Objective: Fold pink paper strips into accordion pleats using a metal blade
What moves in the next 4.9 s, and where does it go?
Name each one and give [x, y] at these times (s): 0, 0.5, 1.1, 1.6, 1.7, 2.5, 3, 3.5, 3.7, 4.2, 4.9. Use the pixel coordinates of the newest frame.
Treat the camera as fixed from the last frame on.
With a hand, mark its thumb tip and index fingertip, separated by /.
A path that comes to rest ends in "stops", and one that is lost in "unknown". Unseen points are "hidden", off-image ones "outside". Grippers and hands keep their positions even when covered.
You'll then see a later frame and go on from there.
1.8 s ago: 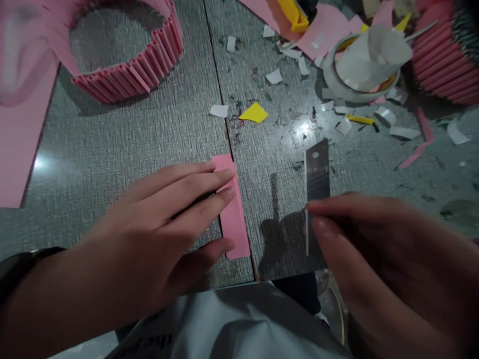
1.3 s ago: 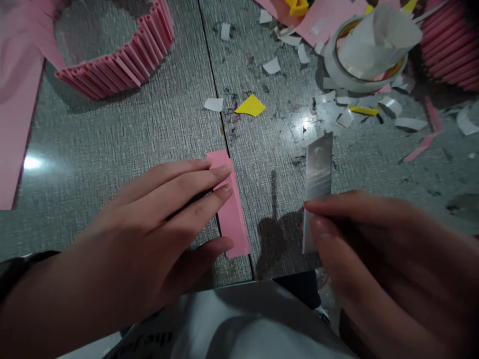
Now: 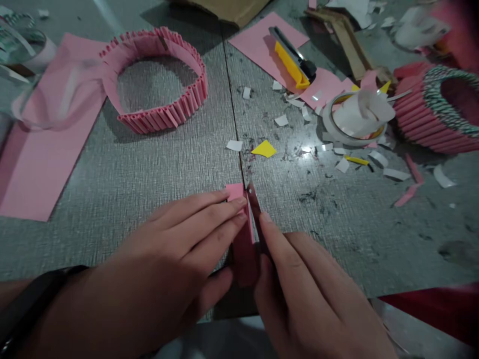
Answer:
accordion-folded pink paper strip: [242, 235] [242, 235] [242, 235] [242, 235] [242, 235] [242, 235] [242, 235] [235, 251] [232, 250] [200, 180] [181, 181]
metal cutter blade: [257, 221] [254, 221] [250, 221] [248, 224] [250, 227] hidden hidden hidden [317, 265] hidden hidden
left hand: [227, 254]/[250, 218] [230, 257]/[249, 223] [224, 257]/[249, 223] [231, 260]/[248, 223] [228, 259]/[248, 222] [233, 258]/[249, 221] [242, 266]/[248, 216] [219, 265]/[235, 240] [225, 262]/[219, 251] [211, 192]/[204, 162] [169, 163]/[197, 149]
right hand: [264, 257]/[253, 217] [264, 251]/[254, 218] [260, 265]/[243, 219] [251, 249]/[238, 216] [252, 250]/[241, 219] [267, 282]/[244, 234] outside/[246, 303] unknown

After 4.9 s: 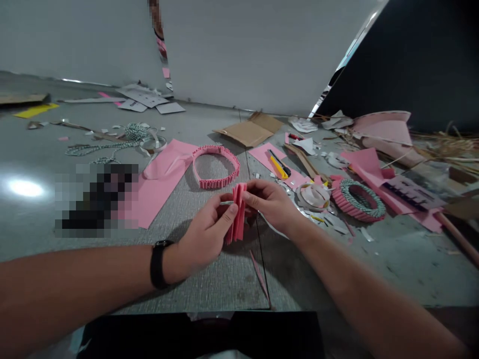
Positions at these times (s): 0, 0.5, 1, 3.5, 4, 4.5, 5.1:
accordion-folded pink paper strip: [237, 212] [240, 206] [230, 161] hidden [224, 147] [229, 153] [224, 166]
left hand: [246, 203]/[243, 200] [247, 203]/[235, 197] [228, 150]/[233, 155] unknown
right hand: [234, 198]/[240, 196] [246, 191]/[250, 190] [235, 140]/[242, 152] unknown

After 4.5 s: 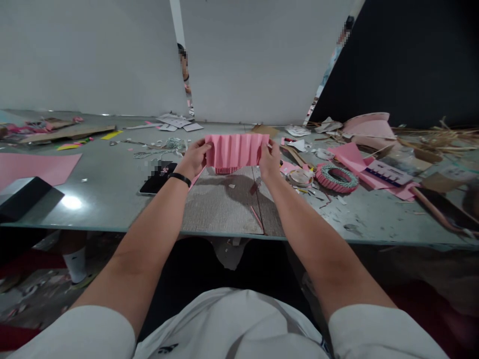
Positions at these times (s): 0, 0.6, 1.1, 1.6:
accordion-folded pink paper strip: [237, 151] [233, 159] stops
left hand: [210, 136]/[212, 136] [233, 151]/[233, 150] [227, 148]/[227, 148] [237, 158]/[236, 154]
right hand: [261, 140]/[261, 139] [234, 151]/[236, 147] [242, 150]/[245, 147] unknown

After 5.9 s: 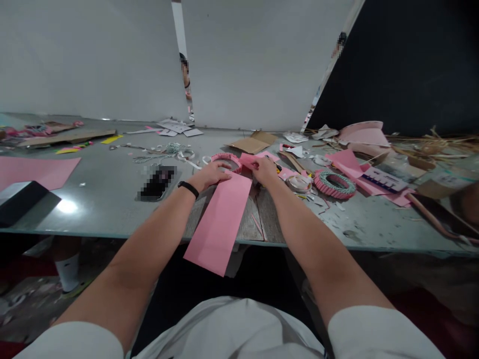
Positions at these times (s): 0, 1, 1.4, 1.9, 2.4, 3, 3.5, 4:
accordion-folded pink paper strip: [249, 161] [235, 153] [236, 154] [235, 162] [236, 157] [243, 173] [242, 176] [243, 177]
long pink paper sheet: [221, 219] [230, 206] [221, 208] [221, 209] [224, 206] [238, 212] [236, 199] [235, 197]
left hand: [233, 170]/[231, 168] [226, 154]/[225, 153] unknown
right hand: [248, 166]/[251, 160] [239, 155]/[241, 150] [239, 154]/[240, 151] [237, 159]/[238, 155] [237, 156]/[238, 155] [248, 176]/[253, 169] [251, 182]/[253, 172] [250, 183]/[253, 172]

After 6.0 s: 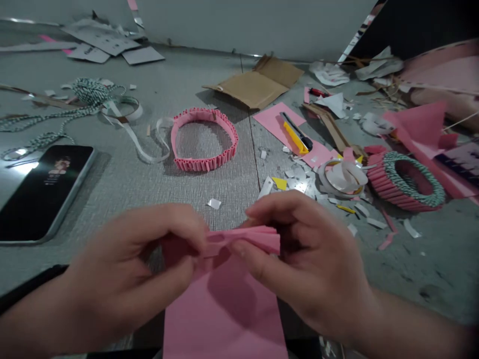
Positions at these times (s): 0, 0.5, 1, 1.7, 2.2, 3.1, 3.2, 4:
accordion-folded pink paper strip: [236, 239] [225, 219] [222, 236] [219, 224] [221, 221] [222, 240] [221, 238] [219, 222]
metal cutter blade: [265, 189] [265, 189] [265, 189] [282, 196] [270, 204] [234, 228] [234, 226] hidden
long pink paper sheet: [225, 309] [201, 300] [171, 304] [167, 304] [179, 306] [191, 306] [192, 300] [213, 290]
right hand: [233, 246]/[247, 226] [257, 208]/[246, 216] [260, 259]/[246, 255] [264, 196]/[270, 186] [259, 222]/[267, 186] [235, 227]/[230, 230] [236, 224]/[229, 228] [235, 221]/[231, 222]

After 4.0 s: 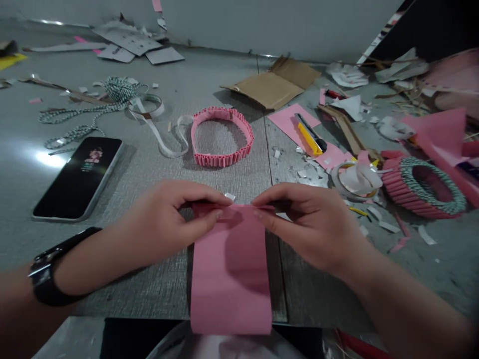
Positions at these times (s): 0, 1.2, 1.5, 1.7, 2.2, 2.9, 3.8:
accordion-folded pink paper strip: [236, 212] hidden hidden hidden [209, 330] [210, 291] [223, 297]
long pink paper sheet: [231, 271] hidden hidden [207, 284] [205, 256] [201, 220] [208, 212]

